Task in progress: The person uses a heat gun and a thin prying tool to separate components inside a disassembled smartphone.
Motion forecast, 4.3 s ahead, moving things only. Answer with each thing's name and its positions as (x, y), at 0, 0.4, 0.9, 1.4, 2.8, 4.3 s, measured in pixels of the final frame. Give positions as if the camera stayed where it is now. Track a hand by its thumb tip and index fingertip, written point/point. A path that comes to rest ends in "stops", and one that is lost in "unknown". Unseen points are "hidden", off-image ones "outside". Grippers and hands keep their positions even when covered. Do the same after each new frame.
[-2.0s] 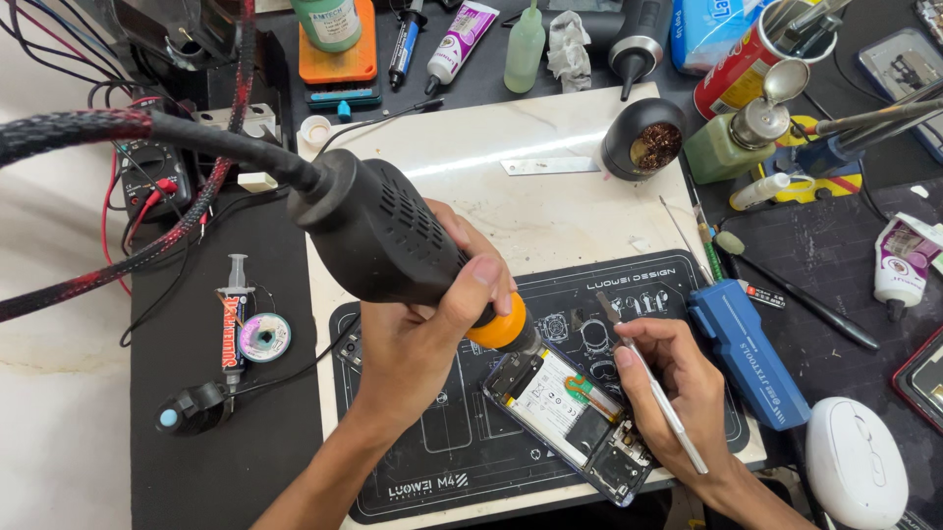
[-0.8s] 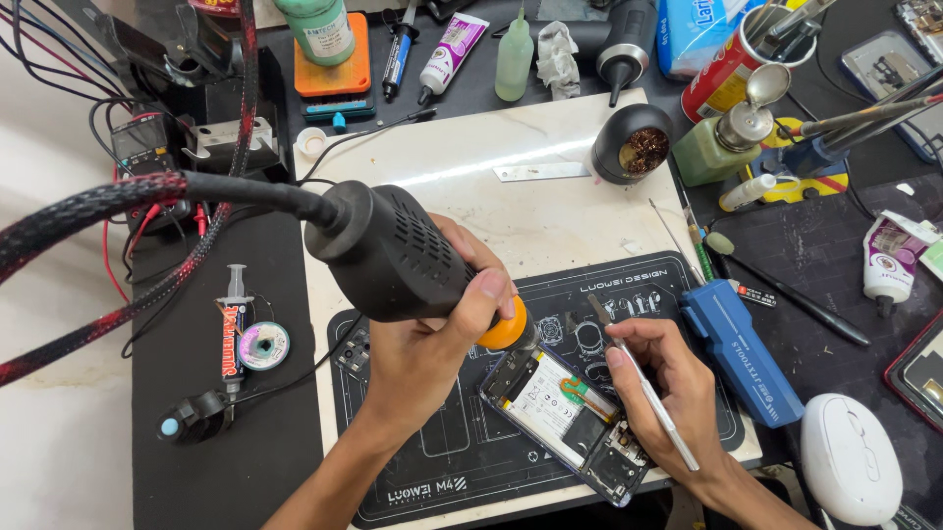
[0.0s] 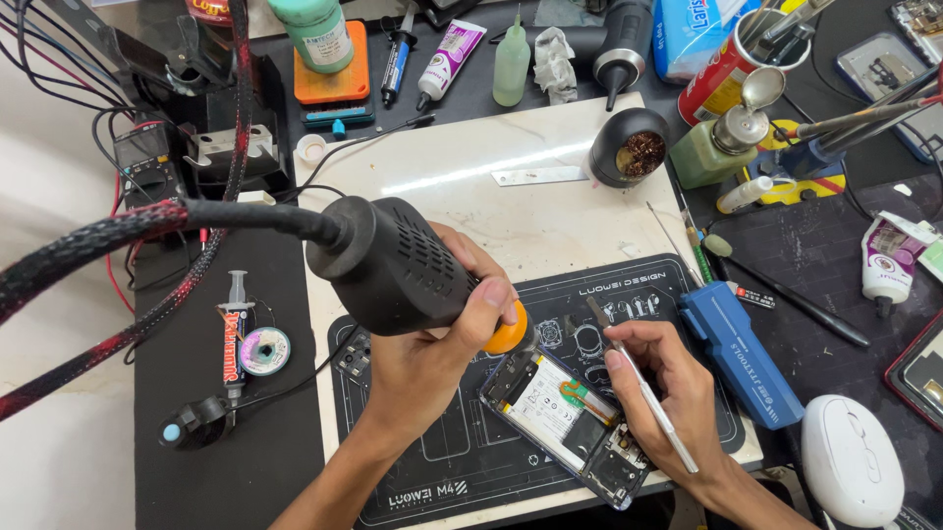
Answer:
black and orange heat gun: (415, 280) (421, 278) (417, 276) (432, 281) (418, 271) (408, 304)
left hand: (497, 286)/(469, 262) (502, 288)/(477, 265) (499, 281)/(480, 263) (510, 287)/(485, 265) (500, 288)/(478, 270) (513, 309)/(482, 286)

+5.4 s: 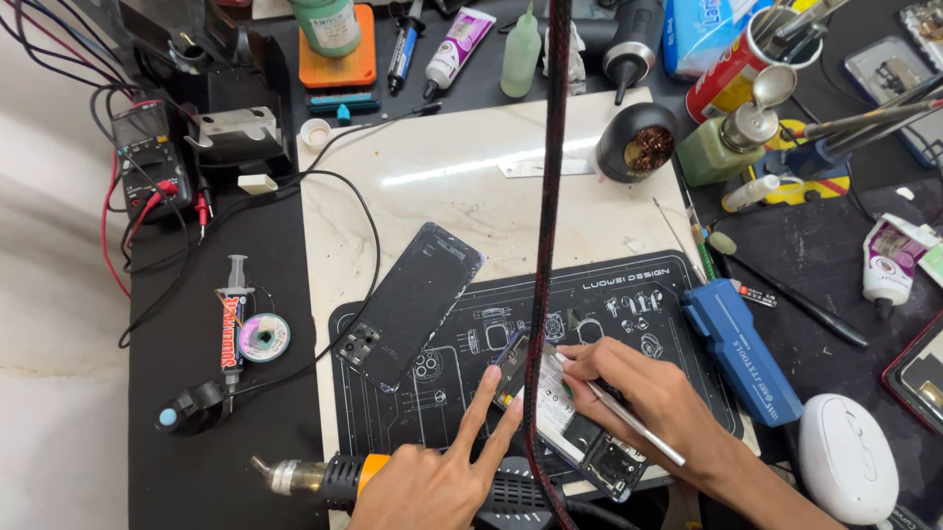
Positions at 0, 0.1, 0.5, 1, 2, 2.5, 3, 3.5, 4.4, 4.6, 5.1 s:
thin silver prying tool: (610, 402) (610, 399) (610, 392) (619, 383) (610, 394) (609, 392) (620, 410) (612, 407) (613, 403) (607, 404) (638, 372)
left hand: (460, 470)/(506, 401) (463, 469)/(501, 408) (459, 467)/(504, 401) (453, 487)/(500, 411) (453, 475)/(502, 404) (450, 475)/(508, 399) (454, 477)/(507, 401) (460, 469)/(505, 407) stops
right hand: (570, 393)/(577, 377) (571, 392)/(579, 373) (576, 388)/(577, 366) (578, 379)/(574, 356) (573, 387)/(571, 365) (568, 391)/(566, 371) (579, 398)/(586, 379) (568, 392)/(580, 373) (567, 387)/(580, 373) (563, 385)/(574, 369) (603, 351)/(606, 328)

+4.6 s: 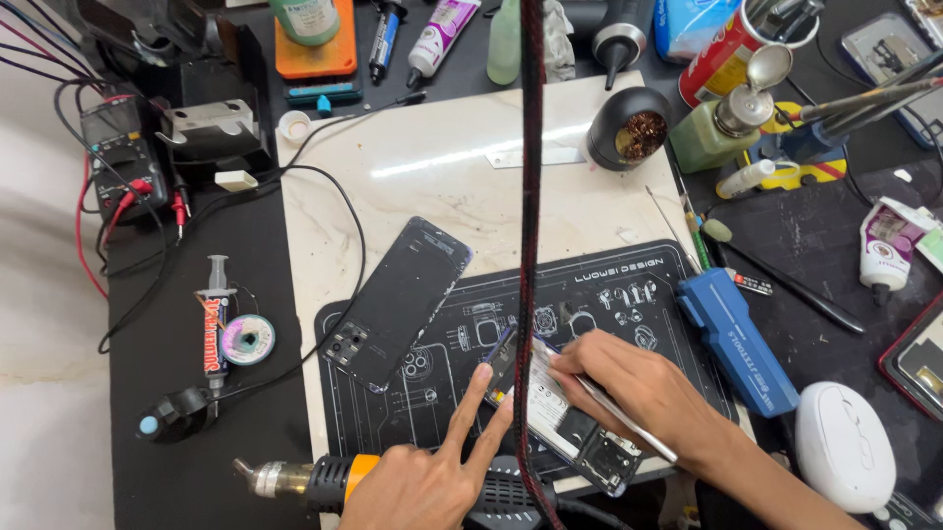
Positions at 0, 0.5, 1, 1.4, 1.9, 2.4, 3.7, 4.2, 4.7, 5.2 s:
black and orange heat gun: (418, 486) (418, 487) (418, 486) (419, 483) (419, 483) (416, 474) (184, 393) (488, 267) (470, 272) (426, 250)
thin silver prying tool: (601, 400) (631, 367) (638, 395) (639, 392) (600, 357) (655, 456) (626, 516) (728, 418) (720, 416) (719, 414)
opened smartphone with exposed battery: (560, 411) (567, 415) (566, 413) (567, 410) (565, 410) (559, 411) (500, 402) stops
left hand: (449, 465)/(500, 401) (447, 464)/(500, 400) (442, 472)/(498, 400) (446, 464)/(496, 402) (446, 460)/(494, 400) (415, 518)/(489, 394) (374, 433)/(326, 392) (550, 280)/(536, 249) (533, 286)/(513, 252) (490, 262)/(467, 225)
right hand: (556, 382)/(567, 365) (597, 346)/(599, 322) (588, 376)/(607, 357) (594, 366)/(617, 361) (550, 370)/(586, 349) (603, 491)/(652, 475) (570, 502)/(584, 459) (696, 373)/(680, 381) (691, 370)/(673, 378) (690, 369)/(669, 379)

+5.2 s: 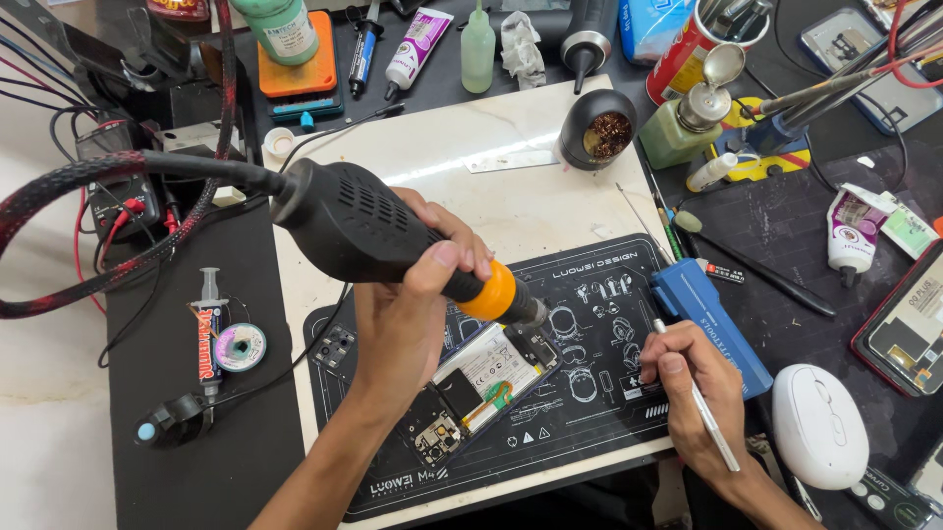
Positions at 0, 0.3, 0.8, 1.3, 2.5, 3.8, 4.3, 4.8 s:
black and orange heat gun: (395, 243) (385, 236) (350, 225) (373, 229) (441, 252) (391, 229) (437, 251) (461, 263)
left hand: (453, 250)/(431, 219) (444, 243)/(420, 212) (413, 234)/(393, 208) (431, 236)/(408, 206) (497, 267)/(482, 238) (446, 241)/(426, 208) (496, 270)/(477, 239) (516, 281)/(497, 249)

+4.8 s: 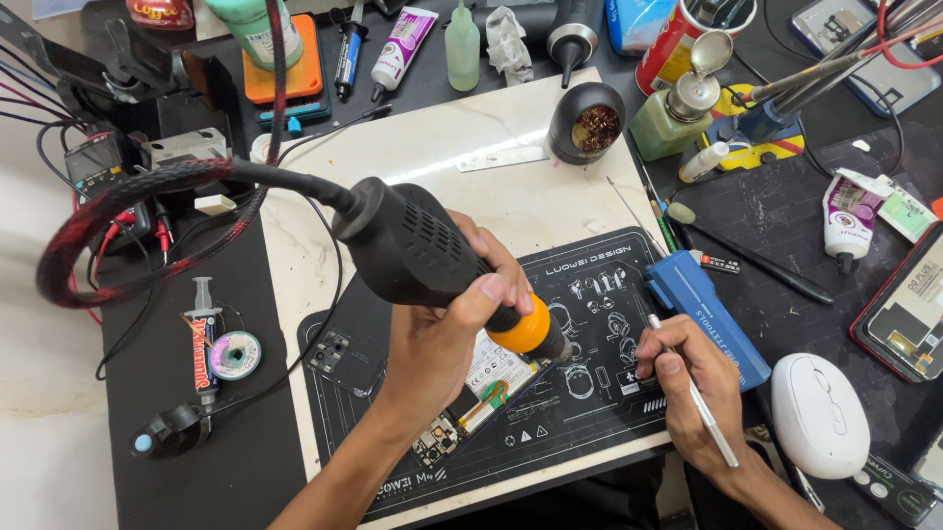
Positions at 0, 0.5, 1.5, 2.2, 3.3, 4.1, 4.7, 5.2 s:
black and orange heat gun: (442, 265) (387, 264) (373, 468) stops
thin silver prying tool: (691, 387) (688, 393) (618, 427) (612, 412) (592, 392) (585, 385) (595, 377) (587, 379)
left hand: (498, 281)/(478, 250) (469, 286)/(439, 247) (440, 490)/(424, 374) stops
right hand: (662, 349)/(644, 357) (658, 346)/(646, 340) (582, 409)/(591, 392) (576, 403)/(583, 380) (563, 383)/(569, 364) (555, 370)/(564, 356) stops

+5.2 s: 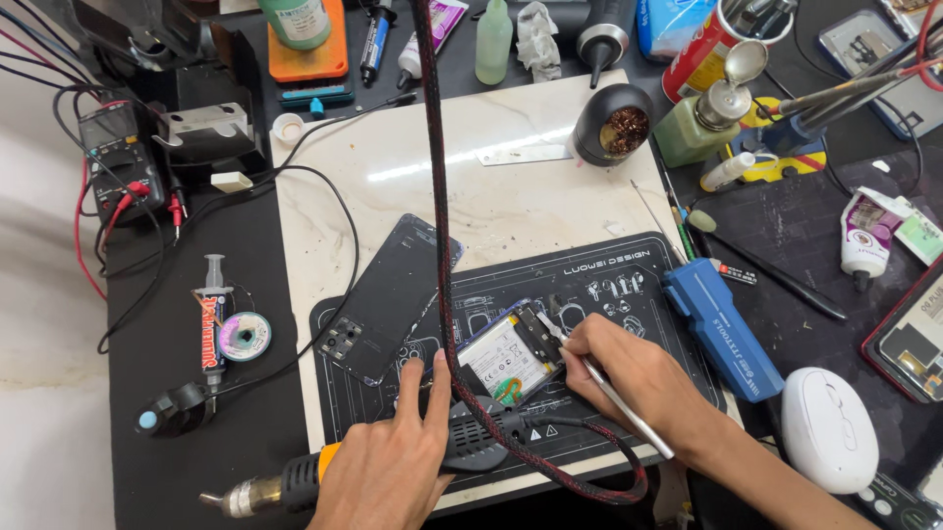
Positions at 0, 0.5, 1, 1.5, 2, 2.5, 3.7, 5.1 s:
black and orange heat gun: (379, 459) (380, 458) (379, 459) (378, 451) (415, 468) (416, 455) (412, 449) (407, 451)
thin silver prying tool: (604, 384) (601, 367) (596, 364) (643, 432) (652, 476) (650, 474) (638, 461) (629, 474)
opened smartphone with exposed battery: (486, 374) (486, 372) (485, 373) (489, 409) stops
left hand: (444, 490)/(436, 363) (443, 487)/(437, 360) (442, 487)/(438, 360) (396, 474)/(457, 363) (447, 471)/(490, 368) (437, 461)/(482, 380) (433, 467)/(484, 376) (428, 475)/(478, 366)
right hand: (565, 368)/(579, 352) (561, 353)/(573, 334) (556, 355)/(569, 337) (596, 406)/(608, 396) (606, 446)/(621, 433) (618, 460)/(617, 438) (607, 456)/(613, 432) (589, 455)/(605, 435)

